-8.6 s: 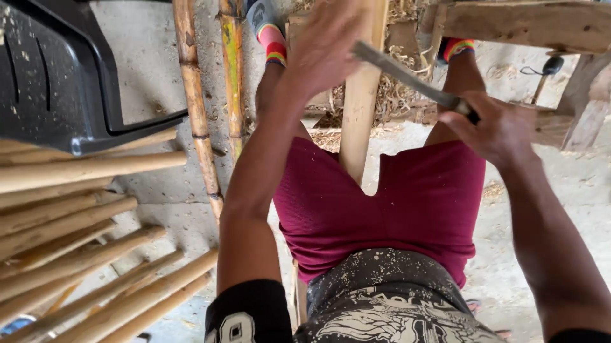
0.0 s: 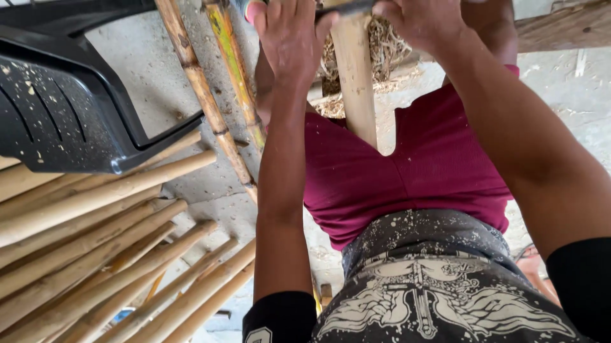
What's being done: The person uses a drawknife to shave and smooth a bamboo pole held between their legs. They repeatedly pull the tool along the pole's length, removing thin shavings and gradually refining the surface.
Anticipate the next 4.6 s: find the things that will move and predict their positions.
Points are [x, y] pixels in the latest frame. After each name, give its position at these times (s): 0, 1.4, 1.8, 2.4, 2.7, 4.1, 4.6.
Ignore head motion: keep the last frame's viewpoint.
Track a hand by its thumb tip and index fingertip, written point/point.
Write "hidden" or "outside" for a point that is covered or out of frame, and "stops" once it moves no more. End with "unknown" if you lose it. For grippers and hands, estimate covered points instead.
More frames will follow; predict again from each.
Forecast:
long steel knife with black handle: [358, 6] outside outside [382, 2] [393, 87] outside outside
left hand: [332, 17]/[309, 13] [345, 7]/outside unknown

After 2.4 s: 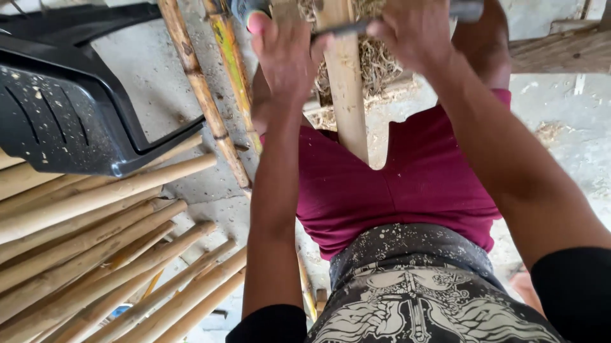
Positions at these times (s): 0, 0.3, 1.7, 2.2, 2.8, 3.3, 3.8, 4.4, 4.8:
long steel knife with black handle: [368, 25] [378, 103] outside outside [354, 56] [355, 45] outside outside outside
left hand: [329, 37]/[304, 27] [349, 112]/[327, 111] outside [312, 4]/[279, 3] [330, 63]/[301, 71] [326, 57]/[298, 60] outside outside outside

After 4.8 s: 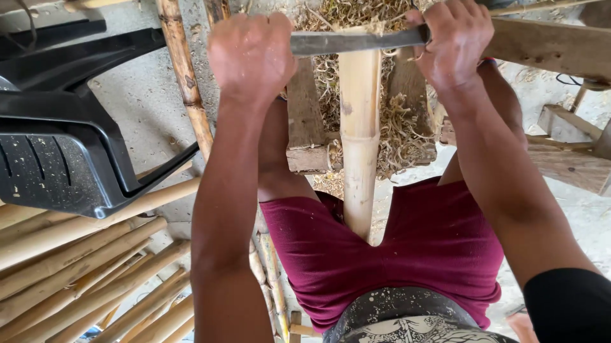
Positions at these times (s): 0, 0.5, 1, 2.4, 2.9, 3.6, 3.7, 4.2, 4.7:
long steel knife with black handle: [363, 42] [364, 64] [356, 57] [379, 85] [389, 85] [381, 75] [381, 87] [382, 95] [374, 125]
left hand: [284, 38]/[277, 48] [288, 36]/[280, 43] [278, 48]/[277, 49] [312, 89]/[309, 84] [312, 85]/[310, 85] [306, 79]/[303, 78] [307, 80]/[306, 81] [305, 85]/[301, 82] [309, 116]/[307, 116]
right hand: [414, 38]/[430, 46] [413, 35]/[429, 54] [413, 41]/[423, 53] [436, 72]/[443, 73] [445, 63]/[456, 68] [442, 68]/[449, 69] [440, 67]/[453, 75] [438, 66]/[454, 85] [430, 90]/[442, 97]

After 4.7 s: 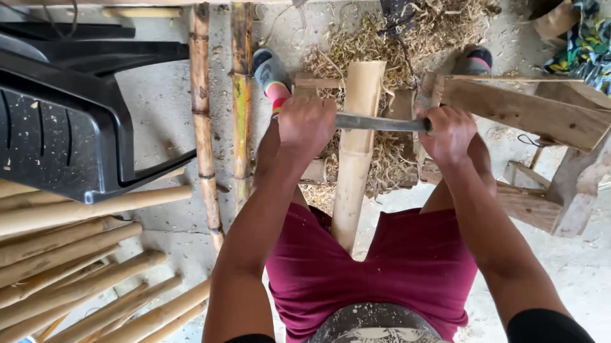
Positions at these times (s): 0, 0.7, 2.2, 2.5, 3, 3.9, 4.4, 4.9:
long steel knife with black handle: [377, 123] [390, 134] [410, 123] [409, 134] [406, 130] [392, 105] [396, 124] [392, 162]
thick pale shaved bamboo pole: [355, 154] [355, 154] [388, 133] [388, 135] [387, 133] [366, 138] [365, 154] [359, 145]
left hand: [326, 102]/[323, 103] [356, 151]/[352, 125] [395, 158]/[368, 135] [400, 162]/[364, 134] [401, 161]/[361, 135] [400, 147]/[382, 120] [405, 154]/[393, 133] [387, 180]/[387, 154]
right hand: [422, 102]/[431, 110] [425, 180]/[442, 179] [405, 161]/[423, 157] [405, 170]/[424, 164] [410, 167]/[423, 171] [403, 147]/[411, 154] [404, 155]/[413, 165] [410, 202]/[419, 207]

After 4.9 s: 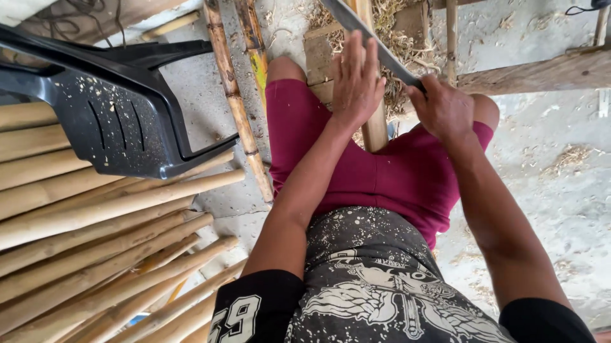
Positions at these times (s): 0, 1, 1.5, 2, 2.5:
long steel knife with black handle: [377, 48] [418, 51] [419, 51] [412, 32] [421, 24]
left hand: [385, 77]/[368, 40] [405, 35]/[393, 41] [401, 36]/[392, 43] [400, 15]/[390, 23] [400, 13]/[398, 14]
right hand: [410, 88]/[426, 92] [450, 71]/[473, 85] [457, 76]/[475, 92] [449, 51]/[467, 58] [456, 47]/[483, 61]

